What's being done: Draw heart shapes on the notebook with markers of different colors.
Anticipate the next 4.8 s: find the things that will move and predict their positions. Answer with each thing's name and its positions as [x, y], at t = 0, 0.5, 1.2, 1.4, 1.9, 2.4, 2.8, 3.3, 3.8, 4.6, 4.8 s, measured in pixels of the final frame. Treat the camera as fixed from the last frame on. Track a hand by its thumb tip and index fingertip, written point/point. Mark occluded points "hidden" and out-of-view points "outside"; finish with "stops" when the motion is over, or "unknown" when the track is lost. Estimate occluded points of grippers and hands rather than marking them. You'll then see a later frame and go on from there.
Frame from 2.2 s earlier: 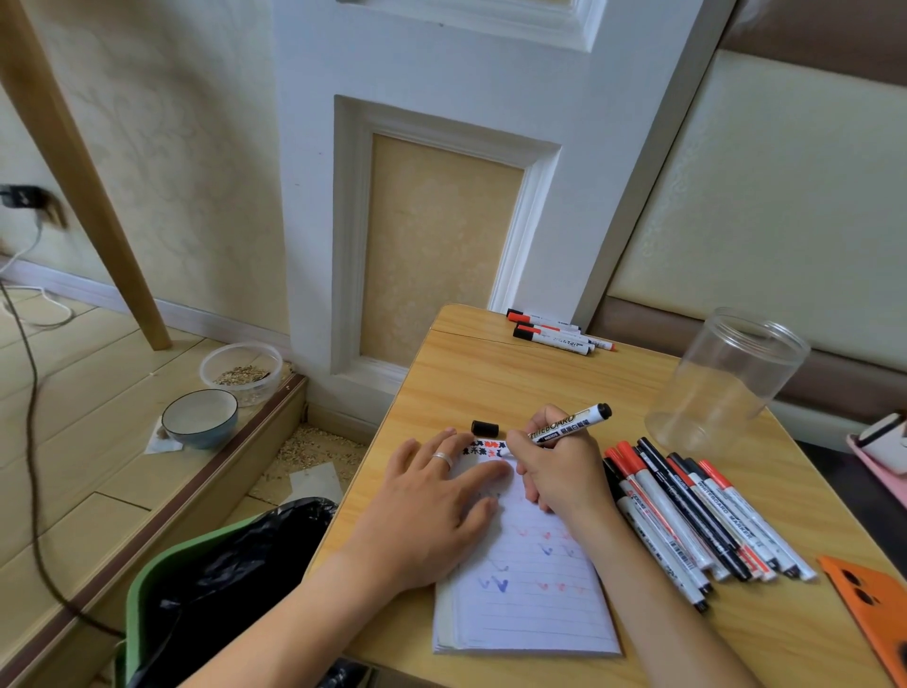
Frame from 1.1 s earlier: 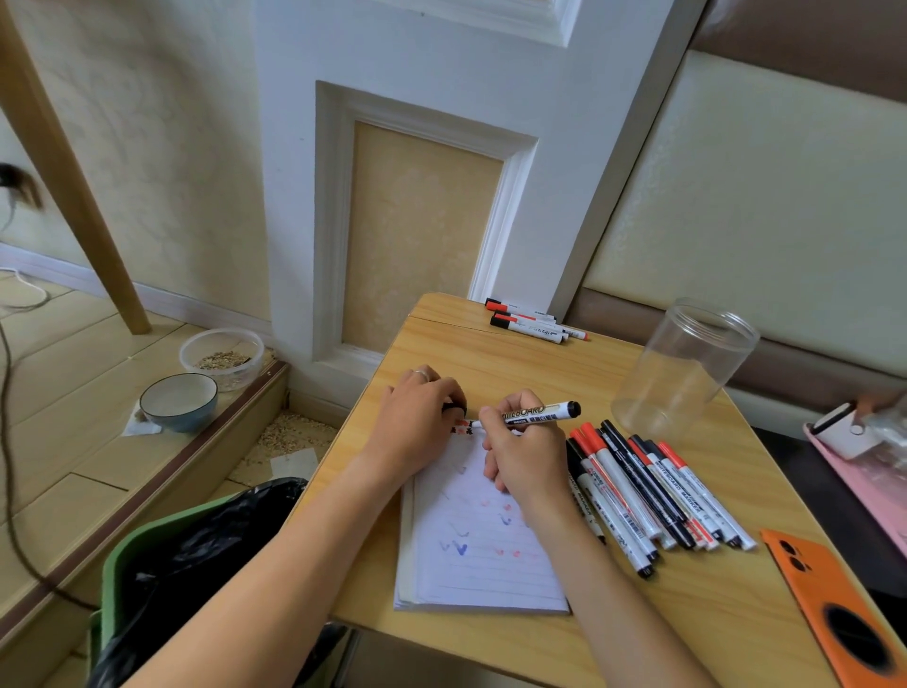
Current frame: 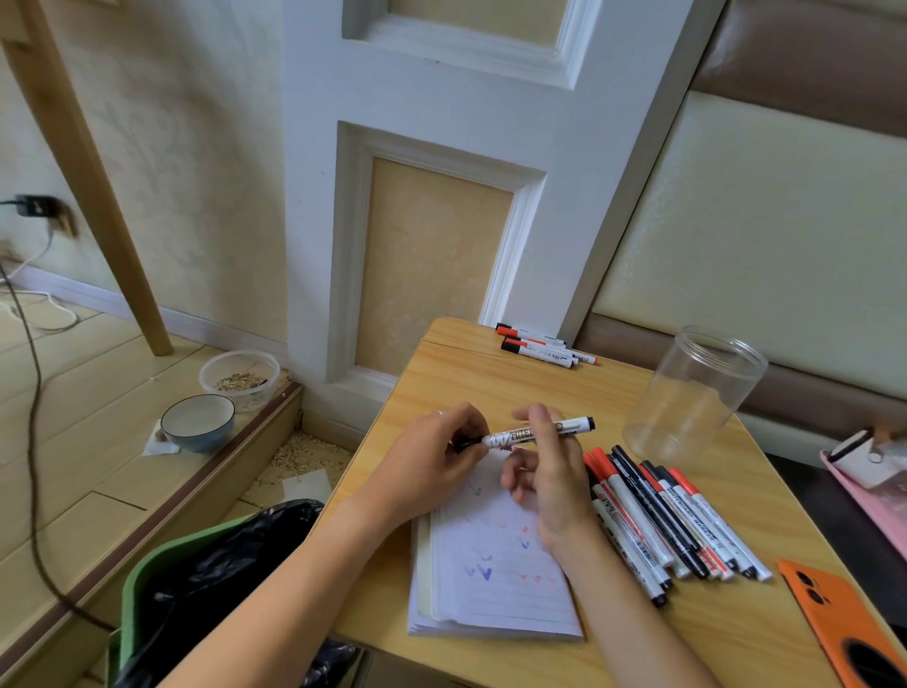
white marker with black tip and bold print: [531, 433] [484, 458] [478, 467] [484, 469] [534, 436] [573, 496] [572, 493] [584, 519] stops
black marker cap: [465, 443] [437, 426] [482, 422] [494, 421] [523, 418] [552, 464] stops
white marker with black tip: [543, 353] [543, 353] [543, 353] [543, 353] [543, 353] [543, 353] [543, 353] [543, 353] [543, 353] [526, 355] [525, 364]
left hand: [484, 445]/[484, 438] [456, 421]/[462, 430] [462, 421]/[452, 443] [467, 425]/[461, 439] [480, 477]/[464, 416] [474, 476]/[458, 435] [474, 477]/[457, 430] [469, 472]/[461, 423] [466, 451]/[463, 438] [466, 443]/[465, 430] [465, 443]/[466, 429]
right hand: [531, 406]/[510, 420] [466, 458]/[477, 451] [464, 458]/[474, 461] [466, 457]/[474, 462] [543, 466]/[525, 458] [568, 510]/[592, 504] [573, 507]/[580, 484] [479, 520]/[477, 490] [498, 416]/[499, 431] [538, 359]/[529, 346] [534, 359]/[527, 346]

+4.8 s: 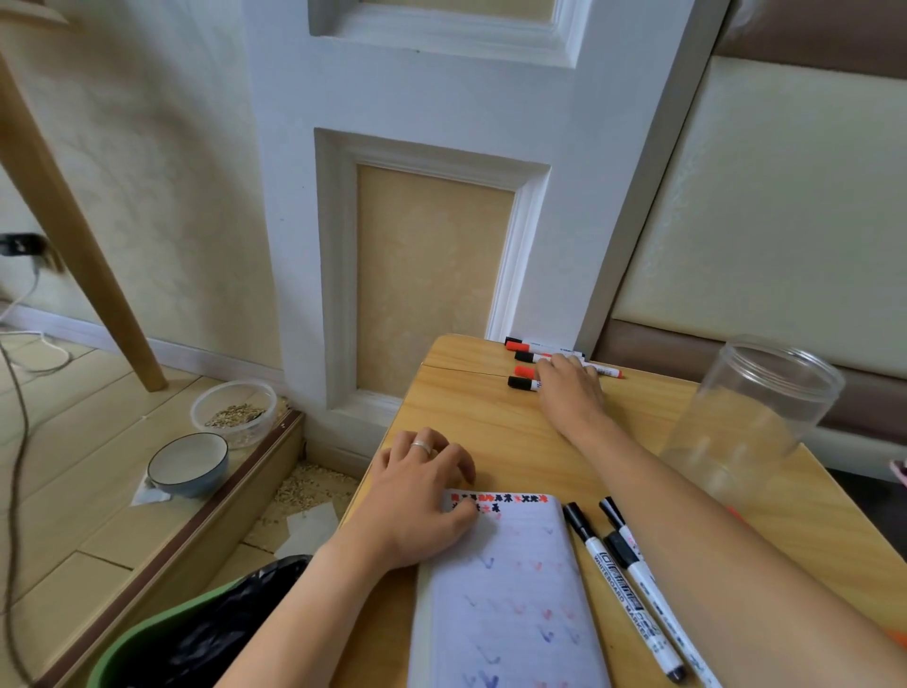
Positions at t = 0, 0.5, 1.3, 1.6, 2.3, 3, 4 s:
white marker with black tip: [539, 384] [505, 490] [503, 556] [503, 562] [501, 557] [536, 482] [566, 484]
black marker cap: [519, 383] [477, 487] [482, 539] [451, 490] [476, 481] [472, 489] [472, 489]
left hand: [471, 500]/[473, 476] [477, 508]/[480, 455] [472, 533]/[471, 549] [455, 491]/[466, 488] [477, 474]/[476, 442] [481, 550]/[482, 501] [492, 567]/[486, 491]
right hand: [548, 378]/[539, 363] [517, 502]/[505, 485] [486, 562]/[499, 542] [478, 570]/[506, 553] [485, 563]/[507, 551] [555, 485]/[536, 447] [512, 491]/[528, 506]

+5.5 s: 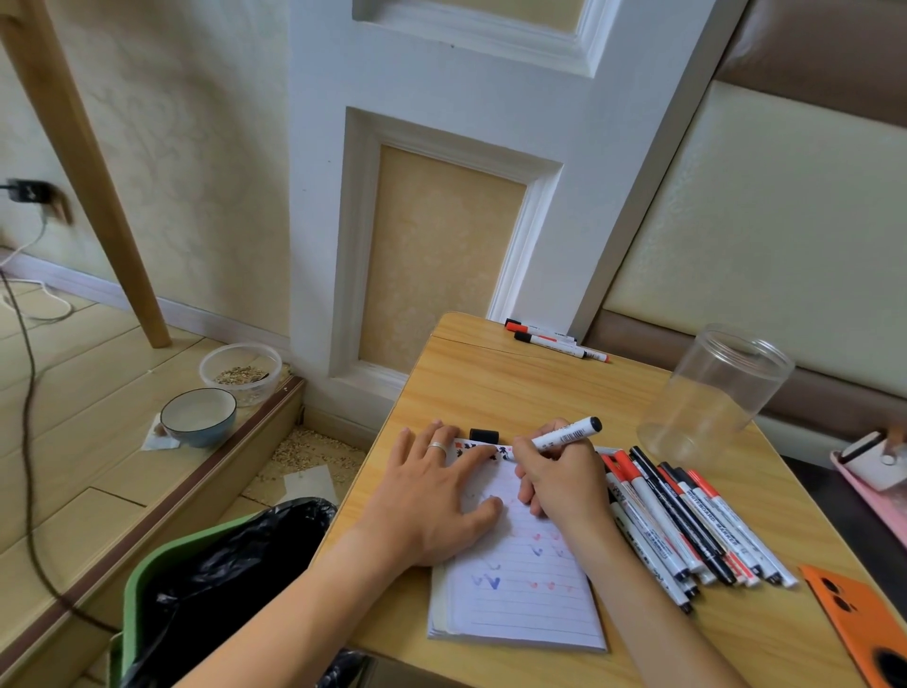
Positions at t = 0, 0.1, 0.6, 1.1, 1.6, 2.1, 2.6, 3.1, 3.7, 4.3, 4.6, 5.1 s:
white marker with black tip: [563, 436] [564, 435] [563, 436] [565, 436] [557, 438] [554, 437] [555, 442] [568, 446] [555, 459] [542, 456] [541, 456] [512, 429]
black marker cap: [483, 436] [483, 436] [483, 436] [483, 436] [483, 436] [488, 408] [505, 430] [496, 428] [487, 436] [459, 427] [470, 432] [451, 423]
left hand: [498, 496]/[492, 440] [498, 497]/[492, 440] [499, 497]/[492, 439] [499, 494]/[493, 439] [489, 447]/[484, 414] [484, 424]/[482, 404] [486, 420]/[495, 395] [492, 426]/[499, 418] [494, 438]/[508, 416] [454, 426]/[465, 410] [458, 422]/[467, 427] [470, 425]/[472, 422]
right hand: [517, 438]/[527, 453] [518, 437]/[528, 453] [515, 441]/[529, 455] [521, 440]/[531, 454] [515, 443]/[527, 456] [514, 443]/[525, 457] [516, 446]/[527, 458] [537, 441]/[540, 436] [530, 443]/[529, 442] [513, 441]/[515, 446] [511, 441]/[511, 448] [533, 424]/[532, 434]

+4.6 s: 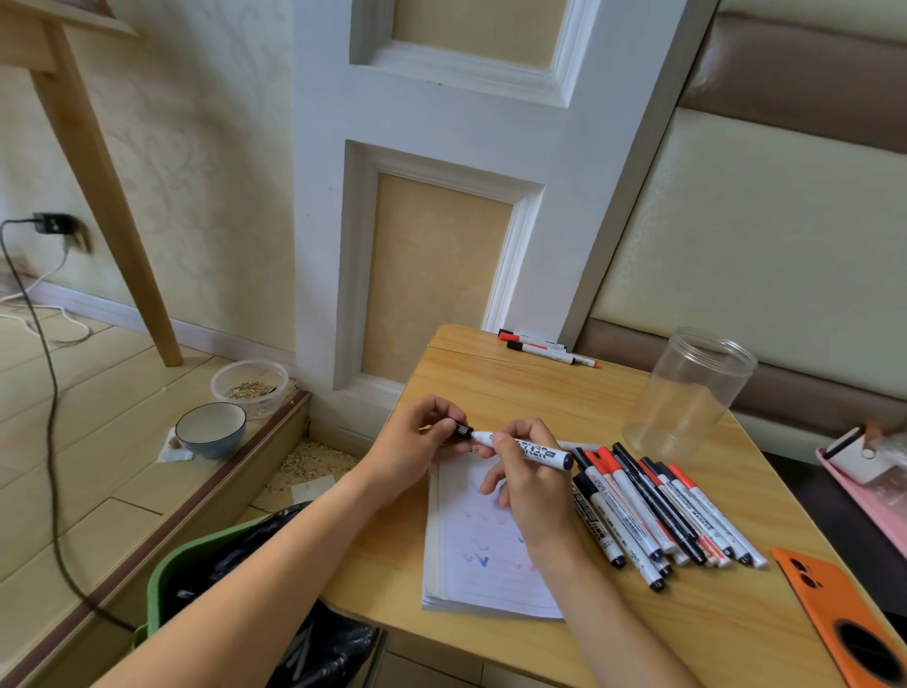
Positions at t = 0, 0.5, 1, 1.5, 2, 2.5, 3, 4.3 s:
white marker with black tip: [524, 448] [498, 425] [474, 445] [471, 446] [365, 432] [281, 612] hidden hidden
black marker cap: [461, 430] [443, 420] [421, 436] [419, 438] hidden hidden hidden hidden
white marker with red tip: [577, 445] [577, 445] [577, 445] [577, 445] [577, 445] [577, 445] [530, 439] [492, 455]
red marker cap: hidden hidden [531, 442] [531, 442] [531, 442] [531, 442] [521, 439] [482, 453]
left hand: [450, 422]/[459, 426] [460, 423]/[463, 421] [467, 447]/[470, 438] [467, 444]/[464, 442] [351, 440]/[338, 438] [325, 473]/[314, 459] [484, 446]/[486, 423] [480, 442]/[476, 452]
right hand: [497, 436]/[498, 442] [516, 420]/[516, 429] [481, 442]/[485, 451] [476, 442]/[482, 455] [456, 462]/[457, 464] [457, 466]/[452, 471] [540, 428]/[528, 425] [485, 461]/[485, 457]

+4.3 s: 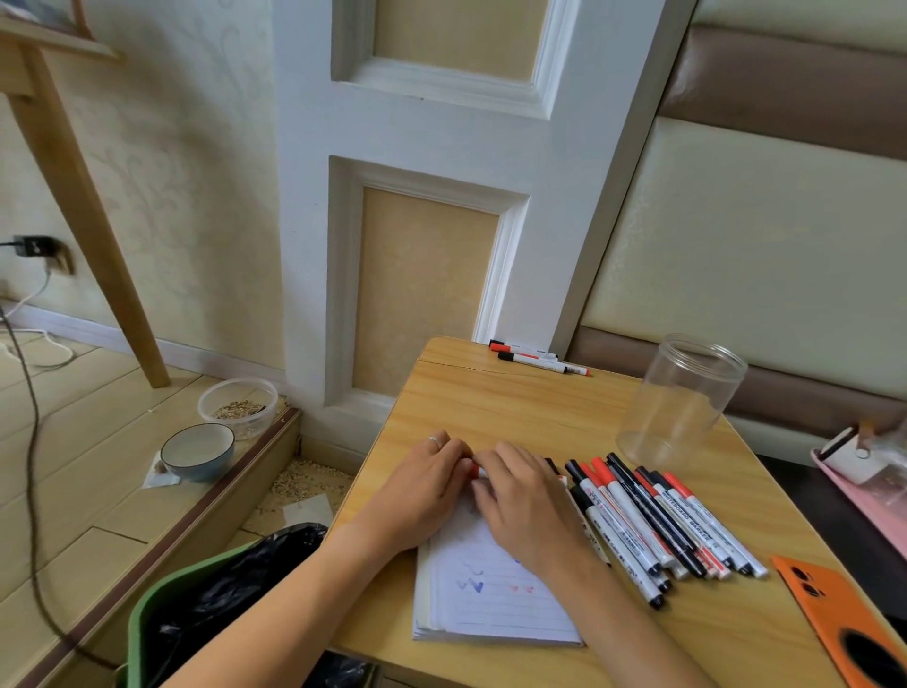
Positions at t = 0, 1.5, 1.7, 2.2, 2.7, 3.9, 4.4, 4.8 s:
white marker with red tip: [482, 472] [492, 476] [495, 478] [498, 478] [517, 451] [534, 443] stops
red marker cap: [473, 470] [460, 429] [461, 440] stops
left hand: [471, 458]/[468, 468] [470, 428]/[473, 421] [470, 433]/[470, 426] [453, 455]/[455, 425] [449, 482]/[455, 447] [470, 499]/[471, 454] stops
right hand: [477, 477]/[477, 473] [474, 476]/[492, 481] [477, 479]/[494, 483] [477, 470]/[490, 464] [525, 438]/[515, 411] [498, 454]/[507, 460] stops

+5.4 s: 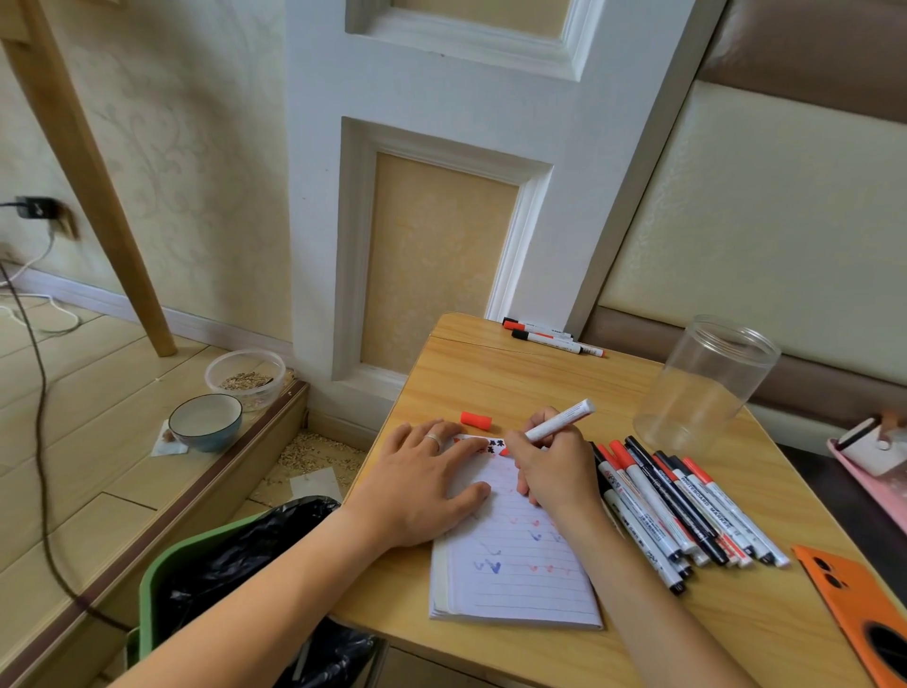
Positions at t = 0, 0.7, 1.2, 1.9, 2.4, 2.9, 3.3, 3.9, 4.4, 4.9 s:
white marker with red tip: [554, 423] [550, 424] [546, 423] [538, 433] [550, 427] [529, 429] [502, 444] [487, 453] [487, 454] [409, 443]
red marker cap: [476, 420] [476, 420] [480, 420] [476, 430] [483, 429] [474, 439] [451, 431] hidden hidden hidden
left hand: [485, 479]/[486, 433] [487, 481]/[486, 436] [471, 410]/[481, 385] [468, 426]/[473, 421] [471, 431]/[483, 423] [493, 445]/[490, 433] [472, 424]/[483, 435] [473, 443]/[473, 448] [481, 448]/[482, 448] [381, 434]/[384, 430]
right hand: [511, 433]/[525, 442] [508, 435]/[519, 444] [510, 432]/[518, 442] [503, 427]/[516, 434] [502, 423]/[512, 423] [533, 411]/[522, 421] [492, 443]/[498, 441] [477, 456]/[485, 457] stops

